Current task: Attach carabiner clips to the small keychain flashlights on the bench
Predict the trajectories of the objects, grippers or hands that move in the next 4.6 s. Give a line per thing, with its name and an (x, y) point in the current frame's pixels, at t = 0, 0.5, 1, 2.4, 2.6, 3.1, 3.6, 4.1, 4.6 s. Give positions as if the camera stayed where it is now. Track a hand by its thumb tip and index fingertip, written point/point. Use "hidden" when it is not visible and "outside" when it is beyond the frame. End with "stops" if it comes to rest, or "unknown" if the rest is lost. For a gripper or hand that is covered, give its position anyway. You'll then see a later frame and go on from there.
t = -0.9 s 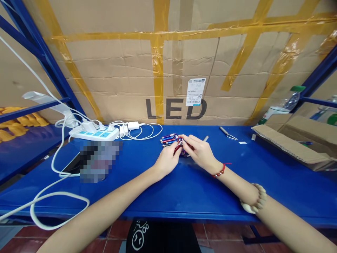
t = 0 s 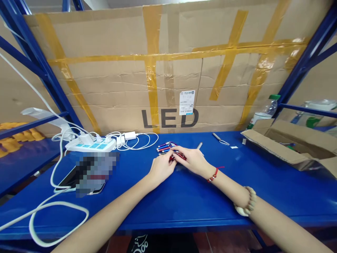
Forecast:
bunch of colored keychain flashlights: (167, 149) (167, 149) (167, 149) (167, 149) (167, 149) (174, 154) (171, 151) (171, 152) (173, 154)
left hand: (174, 158)/(176, 154) (176, 158)/(176, 159) (180, 159)/(179, 160) (177, 160)/(179, 146) (176, 159)/(178, 147) (174, 155)/(175, 146) (174, 156)/(178, 148) (176, 157)/(178, 150) (169, 155)/(176, 151)
right hand: (175, 154)/(171, 150) (177, 154)/(175, 155) (197, 139)/(195, 140) (174, 152)/(172, 155) (173, 154)/(171, 156) (177, 148)/(176, 156) (173, 154)/(170, 157) (174, 151)/(172, 158) (173, 153)/(173, 157)

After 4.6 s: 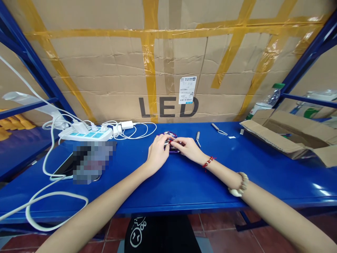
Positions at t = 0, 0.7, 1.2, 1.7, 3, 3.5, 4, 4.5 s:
left hand: (167, 144)/(174, 140) (164, 134)/(169, 135) (163, 133)/(170, 135) (162, 132)/(170, 135) (163, 134)/(170, 137) stops
right hand: (171, 142)/(171, 146) (170, 143)/(168, 143) (170, 144)/(168, 142) (170, 144)/(168, 143) (169, 146)/(167, 144) (170, 146)/(166, 143) (169, 146)/(166, 143) (168, 149)/(166, 146)

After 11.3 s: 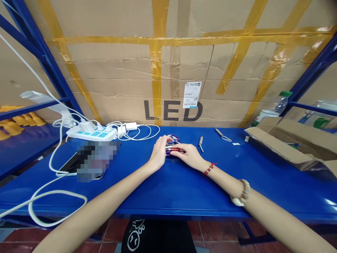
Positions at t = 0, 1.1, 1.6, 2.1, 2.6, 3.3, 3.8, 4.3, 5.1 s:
red keychain flashlight: (175, 150) (176, 156) (175, 158) stops
silver keychain flashlight: (201, 141) (201, 141) (201, 141) (201, 141) (201, 141) (201, 141) hidden hidden (184, 134)
right hand: (170, 152)/(167, 150) (169, 156)/(170, 158) (169, 161)/(170, 158) (169, 160)/(170, 157) (169, 157)/(171, 153) (179, 146)/(182, 140) (184, 145)/(189, 140) (187, 142)/(187, 142) (187, 137)/(184, 134)

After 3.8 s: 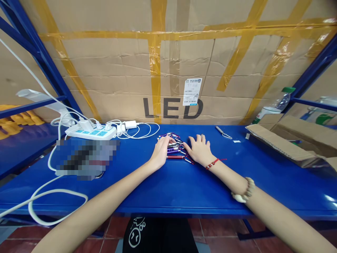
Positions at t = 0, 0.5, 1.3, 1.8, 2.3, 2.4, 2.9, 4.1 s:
silver keychain flashlight: hidden hidden (185, 132) (177, 143) (176, 145) (176, 145) (176, 150) (174, 157)
left hand: (167, 135)/(175, 145) (167, 136)/(175, 145) (166, 135)/(174, 141) (164, 134)/(170, 136) stops
right hand: (184, 143)/(189, 138) (187, 140)/(187, 140) (187, 135)/(184, 132) (175, 144)/(172, 142) (174, 146)/(170, 144) (174, 146)/(170, 144) (172, 152)/(171, 151) (202, 136)/(211, 131)

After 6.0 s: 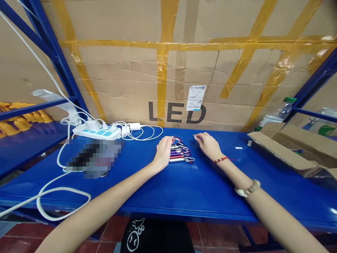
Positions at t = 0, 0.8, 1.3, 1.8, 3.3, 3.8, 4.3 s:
silver keychain flashlight: (196, 136) (185, 142) (180, 144) (183, 146) (188, 144) (183, 147) (183, 148)
left hand: (169, 137)/(176, 142) (170, 138)/(176, 143) (174, 141)/(176, 147) (175, 141)/(178, 151) (167, 137)/(171, 144) stops
right hand: (197, 137)/(195, 138) (189, 144)/(189, 144) (178, 147)/(178, 141) (176, 151)/(175, 148) (177, 148)/(176, 149) (175, 152)/(174, 150) (175, 153)/(176, 152)

